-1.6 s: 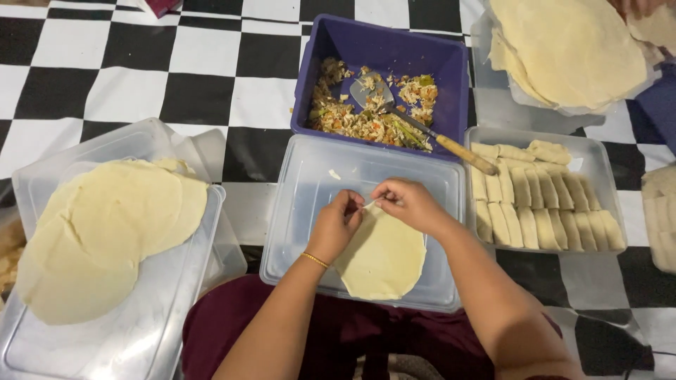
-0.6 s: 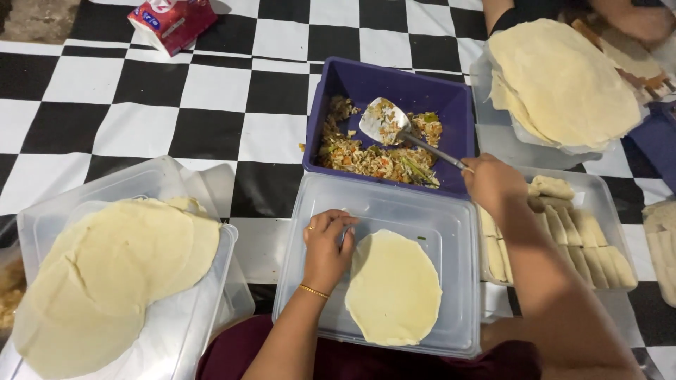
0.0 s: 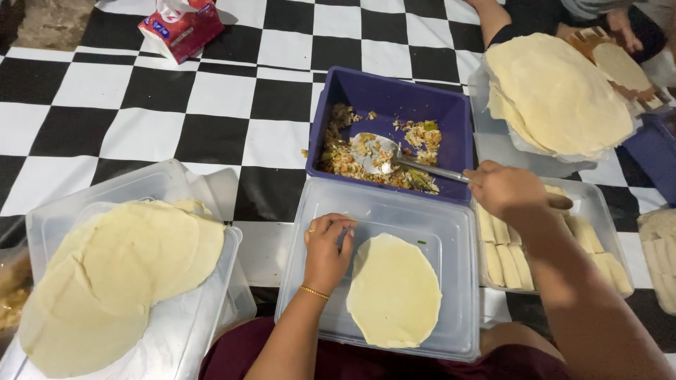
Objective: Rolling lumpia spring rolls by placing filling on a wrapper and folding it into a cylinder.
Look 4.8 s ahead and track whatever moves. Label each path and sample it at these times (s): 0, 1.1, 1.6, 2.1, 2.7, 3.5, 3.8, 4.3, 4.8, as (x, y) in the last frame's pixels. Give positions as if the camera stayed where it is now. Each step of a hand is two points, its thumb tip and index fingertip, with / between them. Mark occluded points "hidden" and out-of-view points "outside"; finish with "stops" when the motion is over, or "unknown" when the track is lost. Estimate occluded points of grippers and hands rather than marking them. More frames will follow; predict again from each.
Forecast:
metal spatula with wooden handle: (444, 173) (446, 177) (476, 236) (484, 286) (494, 283) (500, 276) (503, 265) (461, 190) (445, 188)
portion of vegetable filling: hidden hidden (386, 202) (392, 246) (395, 263) (399, 286) (399, 286) (399, 286) (393, 286)
left hand: (351, 233)/(357, 229) (351, 233)/(356, 228) (370, 245)/(371, 224) (406, 270)/(401, 248) (427, 304)/(418, 288) (389, 265)/(394, 245) (393, 284)/(389, 279) (367, 257)/(368, 235) (381, 284)/(382, 280)
right hand: (474, 184)/(470, 177) (478, 194)/(477, 186) (553, 262)/(545, 253) (563, 321)/(545, 302) (570, 324)/(557, 305) (581, 323)/(571, 303) (576, 303)/(572, 289) (504, 213)/(500, 203) (398, 240)/(394, 238)

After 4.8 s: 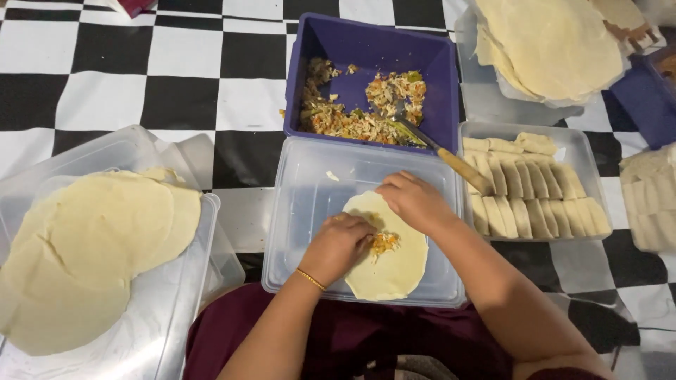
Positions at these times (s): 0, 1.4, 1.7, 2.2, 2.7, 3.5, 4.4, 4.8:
portion of vegetable filling: (381, 243) (386, 257) (386, 259) (385, 266) (380, 268) (384, 260) (390, 264) (397, 266)
left hand: (370, 240)/(371, 237) (371, 263)/(368, 249) (374, 268)/(372, 260) (374, 279)/(369, 261) (318, 231)/(313, 230) (374, 273)/(368, 253) (374, 289)/(371, 266) (392, 265)/(386, 260)
right hand: (386, 197)/(382, 195) (398, 268)/(394, 253) (396, 264)/(396, 264) (400, 262)/(384, 258) (346, 232)/(345, 230) (402, 255)/(395, 254) (409, 263)/(403, 258) (409, 266)/(404, 260)

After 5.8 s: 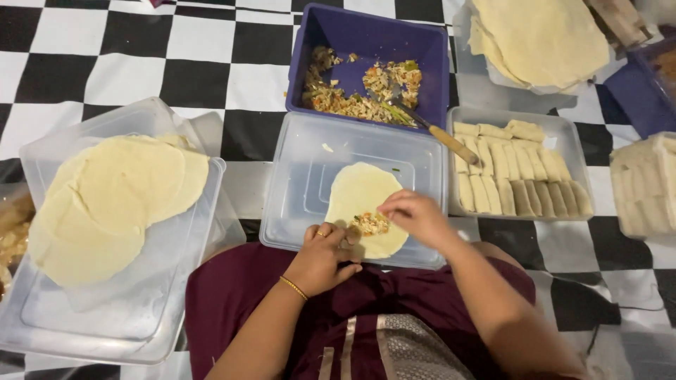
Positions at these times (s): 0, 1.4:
left hand: (358, 271)/(353, 263) (359, 249)/(353, 236)
right hand: (389, 217)/(382, 211) (379, 243)/(380, 241)

